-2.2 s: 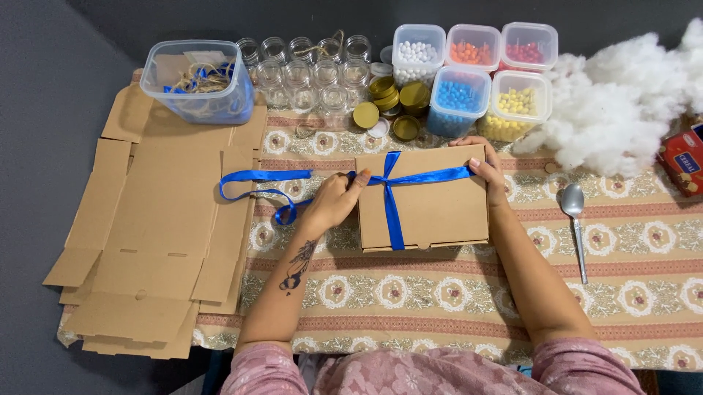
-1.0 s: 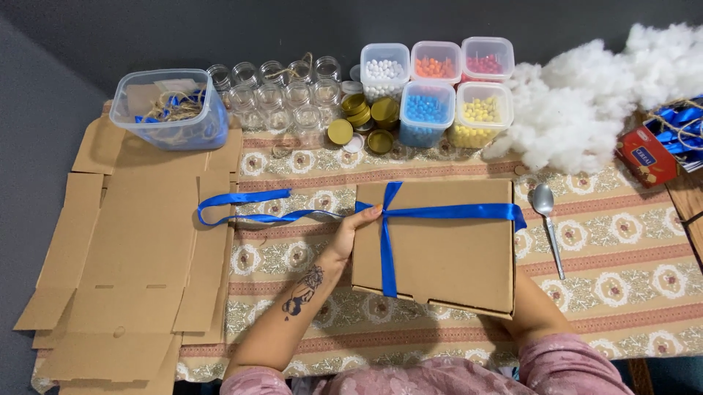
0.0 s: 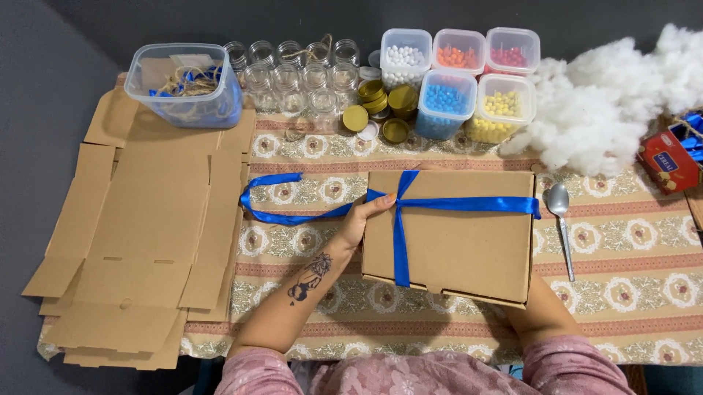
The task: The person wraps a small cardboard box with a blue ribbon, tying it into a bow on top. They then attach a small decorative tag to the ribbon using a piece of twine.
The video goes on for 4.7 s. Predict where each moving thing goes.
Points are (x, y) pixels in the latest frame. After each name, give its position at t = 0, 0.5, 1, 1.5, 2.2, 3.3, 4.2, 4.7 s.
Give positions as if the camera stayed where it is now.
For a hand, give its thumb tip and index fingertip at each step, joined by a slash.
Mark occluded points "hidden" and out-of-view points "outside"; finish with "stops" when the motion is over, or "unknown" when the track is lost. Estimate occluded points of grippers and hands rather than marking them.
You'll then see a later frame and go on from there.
small closed cardboard box: (448, 235) (446, 233) (410, 201) (386, 202) stops
blue satin ribbon: (399, 203) (394, 202) (457, 173) (447, 177) (450, 183) (435, 179) (379, 165) (363, 177)
left hand: (397, 201)/(399, 201) (400, 193)/(402, 200) (360, 179)/(370, 175) (348, 178)/(355, 178) (353, 183)/(342, 166) (382, 176)/(395, 181) (380, 166)/(376, 191) (343, 156)/(351, 165)
right hand: (446, 161)/(441, 150) (458, 156)/(451, 157) (597, 160)/(569, 155) (625, 173)/(593, 170) (631, 149)/(611, 141) (515, 151)/(503, 149) (405, 153)/(399, 140) (404, 152)/(403, 143)

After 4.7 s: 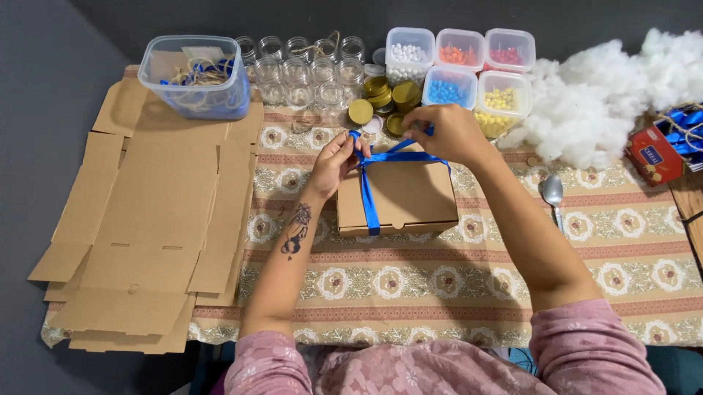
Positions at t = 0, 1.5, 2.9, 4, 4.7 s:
left hand: (353, 137)/(360, 146) (334, 152)/(315, 137) (349, 160)/(354, 164) (361, 168)/(356, 160) (361, 166)/(367, 144)
right hand: (410, 135)/(409, 126) (445, 153)/(460, 160) (446, 152)/(461, 166) (444, 151)/(460, 161) (385, 175)/(383, 167)

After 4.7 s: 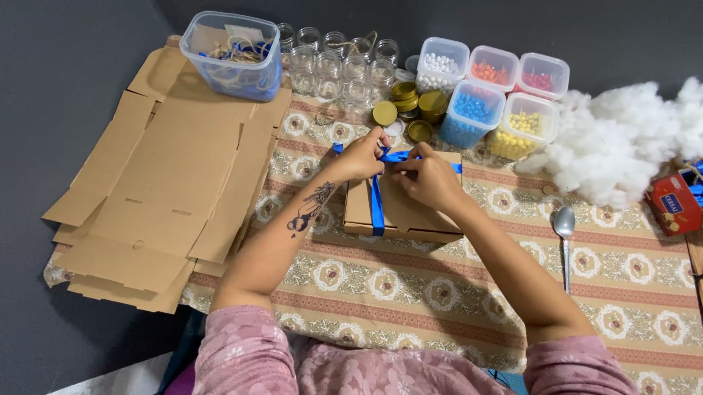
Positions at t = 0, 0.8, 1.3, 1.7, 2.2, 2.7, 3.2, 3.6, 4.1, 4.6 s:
left hand: (376, 167)/(386, 147) (390, 176)/(386, 162) (354, 149)/(359, 154) (331, 184)/(335, 186) (330, 184)/(329, 191) (337, 186)/(335, 189) (364, 178)/(358, 166) (363, 171)/(361, 168) (359, 171)/(347, 171) (356, 177)/(346, 180)
right hand: (399, 180)/(398, 171) (396, 151)/(395, 158) (397, 156)/(399, 154) (453, 150)/(454, 139) (453, 139)/(456, 138) (440, 145)/(432, 134) (402, 153)/(407, 149) (369, 142)/(371, 141) (401, 142)/(405, 139) (409, 155)/(414, 149)

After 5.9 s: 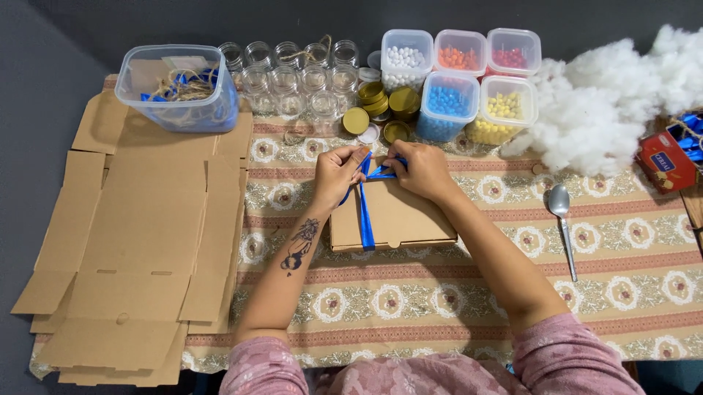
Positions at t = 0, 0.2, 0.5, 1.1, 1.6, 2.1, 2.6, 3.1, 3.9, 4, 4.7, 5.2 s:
blue satin ribbon: (366, 177) (365, 175) (363, 175) (367, 174) (363, 171) (357, 165) (358, 162) (355, 161) (357, 169) (358, 171) (360, 171) (356, 178)
left hand: (365, 146)/(370, 153) (369, 146)/(373, 149) (361, 150)/(367, 146) (369, 170)/(371, 152) (365, 159)/(354, 177) (366, 159)/(366, 177) (357, 159)/(359, 152) (358, 154)/(353, 149) (318, 135)/(277, 107) (352, 150)/(351, 139) (356, 172)/(361, 140) (361, 169)/(361, 146)
right hand: (389, 164)/(393, 158) (388, 164)/(393, 158) (388, 163)/(393, 157) (398, 157)/(407, 156) (309, 110)/(312, 24) (366, 159)/(368, 153) (358, 168)/(368, 144) (365, 162)/(371, 145) (364, 160)/(374, 144) (363, 161)/(372, 144) (361, 165)/(366, 130) (364, 161)/(357, 125)

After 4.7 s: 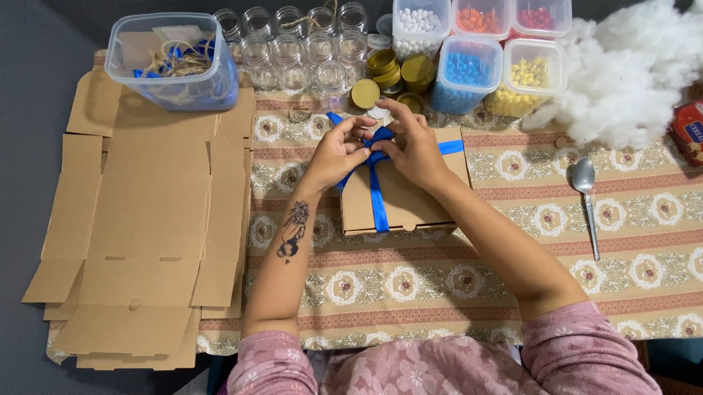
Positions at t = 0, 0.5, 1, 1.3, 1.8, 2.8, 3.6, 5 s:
left hand: (369, 151)/(374, 116) (375, 147)/(375, 122) (372, 144)/(369, 132) (371, 142)/(369, 131) (371, 139)/(368, 132) (366, 141)/(364, 135) (348, 141)/(348, 137) (383, 161)/(378, 158)
right hand: (375, 144)/(381, 105) (378, 139)/(373, 99) (376, 156)/(379, 150) (384, 152)/(384, 148) (379, 157)/(389, 136) (383, 160)/(387, 153) (425, 174)/(428, 168) (396, 177)/(403, 180)

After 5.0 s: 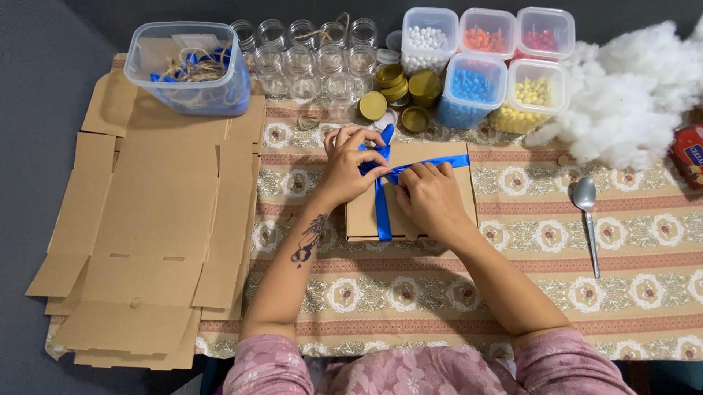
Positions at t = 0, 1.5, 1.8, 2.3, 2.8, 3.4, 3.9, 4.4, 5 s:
left hand: (389, 170)/(384, 167) (356, 168)/(361, 155) (380, 195)/(372, 195) (411, 216)/(408, 207) (387, 168)/(388, 159) (384, 166)/(380, 164) (388, 169)/(380, 170) (385, 170)/(378, 171) (378, 146)/(382, 142)
right hand: (400, 186)/(407, 189) (384, 167)/(385, 162) (379, 168)/(381, 165) (399, 170)/(396, 171) (392, 212)/(387, 194) (404, 218)/(404, 188) (425, 197)/(409, 196) (419, 202)/(413, 189) (403, 179)/(400, 178)

